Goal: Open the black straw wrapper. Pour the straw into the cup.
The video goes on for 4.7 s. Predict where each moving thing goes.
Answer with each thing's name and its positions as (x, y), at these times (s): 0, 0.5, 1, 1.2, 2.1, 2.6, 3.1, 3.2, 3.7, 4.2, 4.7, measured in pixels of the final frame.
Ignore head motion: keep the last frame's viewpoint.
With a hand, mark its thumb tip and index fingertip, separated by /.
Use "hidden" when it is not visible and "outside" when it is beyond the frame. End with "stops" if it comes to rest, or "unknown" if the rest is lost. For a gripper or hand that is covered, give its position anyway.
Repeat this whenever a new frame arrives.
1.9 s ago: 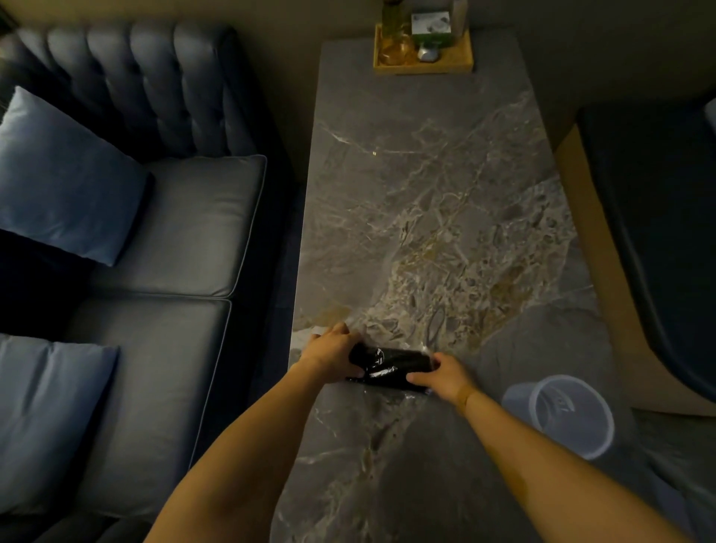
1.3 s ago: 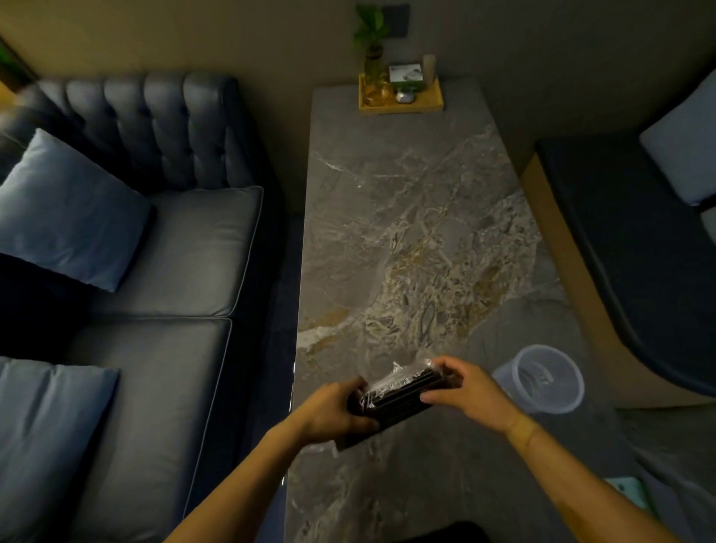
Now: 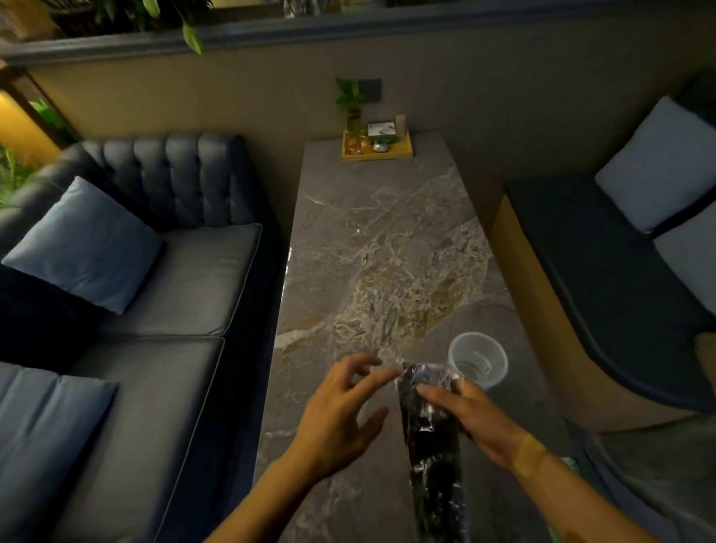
bundle of black straws: (434, 459) (434, 467) (429, 467) (429, 462) (397, 429) (389, 436) (404, 446) (418, 451) (448, 468) (402, 470) (382, 453)
clear plastic wrapper: (434, 448) (434, 452) (424, 438) (422, 428) (401, 406) (407, 406) (430, 411) (444, 417) (469, 426) (425, 444) (383, 437)
left hand: (389, 407)/(399, 368) (396, 373)/(398, 371) (387, 354)/(391, 353) (396, 395)/(409, 391) (381, 386)/(386, 379) (397, 400)/(387, 380) (423, 416)/(415, 394) (438, 422)/(429, 397) (466, 439)/(453, 413) (423, 452)/(408, 439) (360, 503)/(356, 478)
right hand: (417, 389)/(409, 376) (416, 447)/(406, 384) (412, 451)/(400, 390) (412, 444)/(407, 381) (410, 378)/(410, 371) (431, 375)/(434, 372) (467, 360)/(473, 313) (469, 348)/(467, 306) (442, 372)/(459, 348) (396, 385)/(415, 384) (374, 374)/(386, 380)

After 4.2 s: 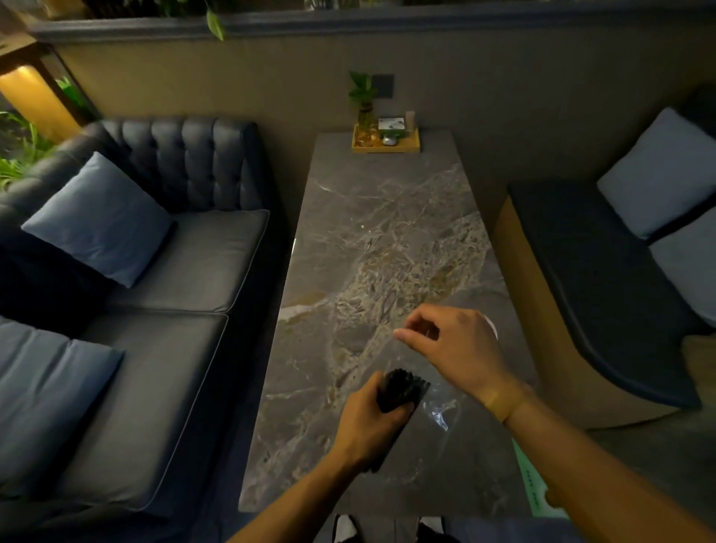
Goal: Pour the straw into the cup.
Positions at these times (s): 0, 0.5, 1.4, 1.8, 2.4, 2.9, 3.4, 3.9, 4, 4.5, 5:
bundle of black straws: (394, 416) (388, 406) (362, 363) (365, 338) (383, 325) (397, 324) (411, 314) (439, 317) (442, 317) (462, 326) (465, 328)
clear plastic wrapper: (416, 390) (379, 385) (374, 356) (395, 332) (408, 316) (416, 308) (429, 290) (449, 275) (455, 272) (474, 268) (472, 265)
left hand: (414, 401)/(401, 392) (353, 450)/(351, 429) (289, 382)/(294, 375) (308, 334)/(312, 332) (321, 297)/(326, 293) (337, 270)/(340, 267) (372, 234)/(377, 233) (419, 209)/(421, 213) (429, 207)/(429, 211) (478, 190)/(477, 194) (470, 187)/(472, 190)
right hand: (393, 332)/(409, 335) (374, 318)/(385, 325) (447, 303)/(445, 306) (478, 294)/(480, 300) (492, 297)/(493, 305) (494, 299)/(496, 308) (504, 303)/(506, 309) (515, 312)/(519, 317) (516, 314)/(521, 320) (517, 325)/(520, 329) (515, 321)/(516, 325)

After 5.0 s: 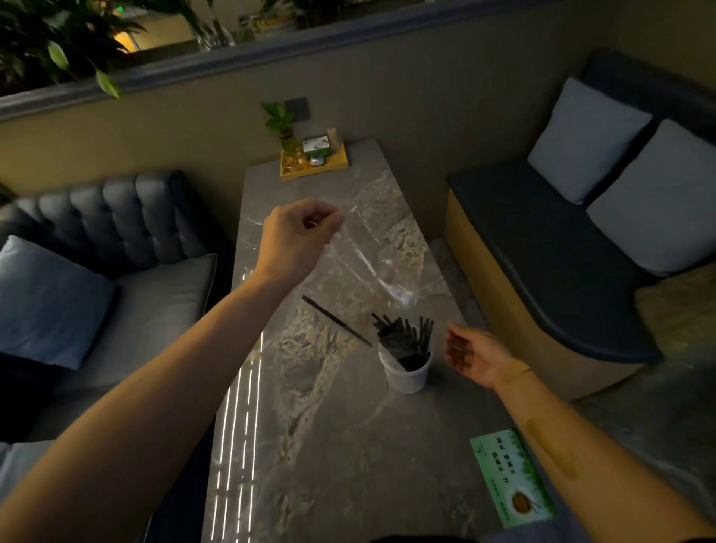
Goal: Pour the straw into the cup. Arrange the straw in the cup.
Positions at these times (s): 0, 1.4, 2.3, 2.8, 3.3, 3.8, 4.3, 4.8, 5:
clear plastic wrapper: (377, 288) (390, 273) (380, 271) (371, 256) (354, 257) (251, 336) (263, 462) (285, 472) (285, 472)
left hand: (340, 215)/(343, 218) (364, 197)/(367, 200) (346, 186)/(347, 188) (323, 171)/(329, 171) (302, 176)/(306, 175) (163, 306)/(168, 309) (183, 484)/(185, 484) (209, 493)/(206, 492) (209, 495)/(203, 493)
right hand: (444, 328)/(445, 333) (446, 335)/(447, 342) (448, 337)/(446, 343) (444, 330)/(444, 337) (438, 325)/(437, 333) (350, 301)/(349, 291) (327, 388)/(328, 382) (345, 409)/(343, 402) (345, 409)/(345, 401)

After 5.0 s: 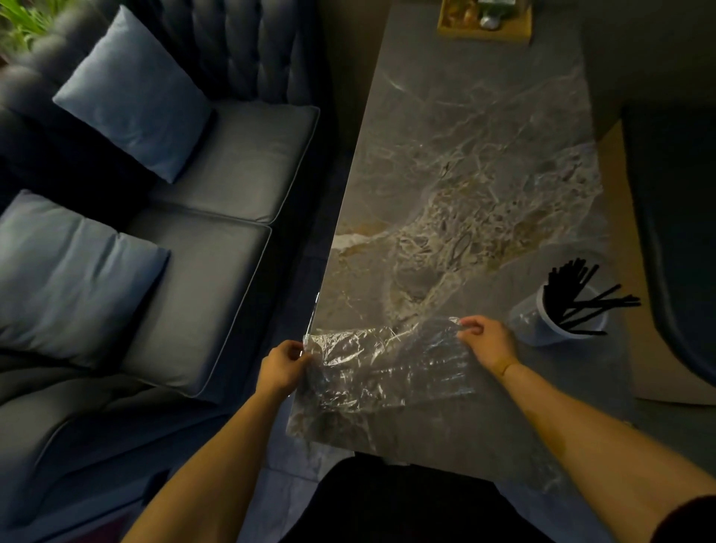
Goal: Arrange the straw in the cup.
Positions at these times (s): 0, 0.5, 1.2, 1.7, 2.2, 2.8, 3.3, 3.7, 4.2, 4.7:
bundle of black straws: (568, 298) (568, 298) (568, 298) (568, 298) (558, 292) (578, 293) (578, 305) (570, 307) (553, 307) (551, 296)
left hand: (310, 354)/(302, 349) (364, 347)/(362, 336) (489, 351)/(482, 324) (585, 344)/(548, 256) (627, 322)/(565, 249) (627, 331)/(578, 248) (647, 340)/(585, 261) (637, 335)/(585, 268) (618, 323)/(565, 270) (602, 297)/(566, 267)
right hand: (463, 334)/(461, 325) (489, 372)/(501, 354) (606, 391)/(613, 372) (583, 349)/(628, 279) (553, 310)/(565, 265) (557, 296)/(575, 277) (562, 307)/(575, 285) (558, 311)/(568, 290) (551, 313)/(554, 292) (542, 327)/(560, 277)

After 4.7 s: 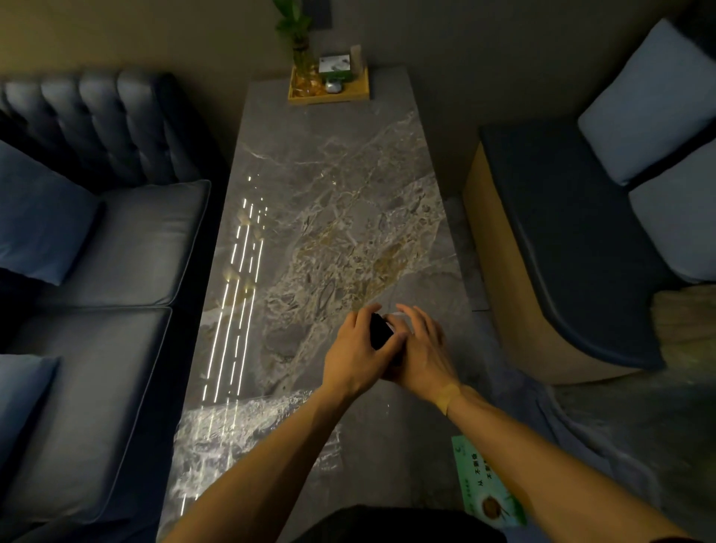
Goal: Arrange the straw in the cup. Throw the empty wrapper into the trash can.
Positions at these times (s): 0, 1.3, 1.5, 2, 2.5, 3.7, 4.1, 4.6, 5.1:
clear plastic wrapper: (254, 446) (254, 446) (254, 446) (254, 446) (254, 446) (254, 446) (254, 446) (260, 463) (285, 462)
left hand: (405, 332)/(381, 306) (392, 325)/(386, 324) (396, 326)/(385, 317) (391, 343)/(375, 303) (365, 344)/(340, 311) (221, 462)/(222, 448) (218, 420)/(224, 395) (235, 436)/(238, 435) (242, 452)/(240, 457)
right hand: (376, 367)/(388, 314) (381, 367)/(389, 314) (379, 362)/(390, 311) (381, 347)/(383, 312) (373, 380)/(396, 309) (340, 451)/(355, 432) (308, 479)/(345, 493) (299, 468)/(304, 469) (320, 460)/(325, 456)

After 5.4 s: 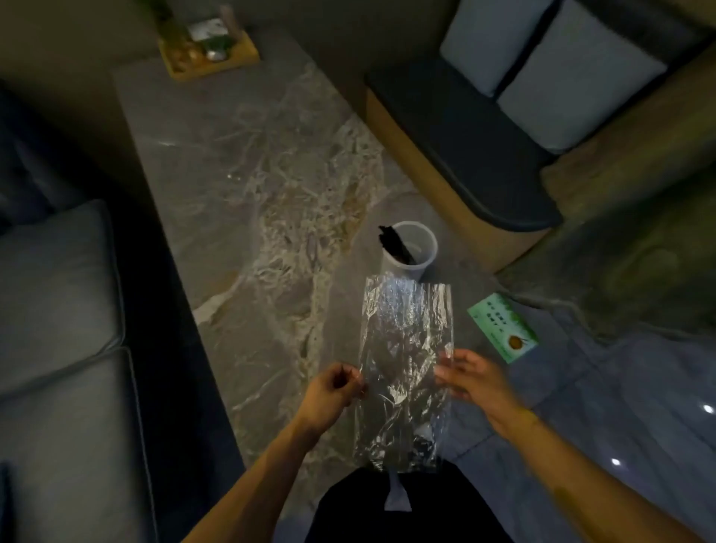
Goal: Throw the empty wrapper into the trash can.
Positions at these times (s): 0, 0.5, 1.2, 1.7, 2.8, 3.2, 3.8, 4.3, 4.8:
clear plastic wrapper: (404, 374) (571, 397) outside outside outside outside outside outside outside
left hand: (362, 381)/(363, 383) (517, 386)/(519, 391) outside outside outside outside outside outside outside
right hand: (438, 372)/(440, 363) (613, 415)/(614, 412) outside outside outside outside outside outside outside

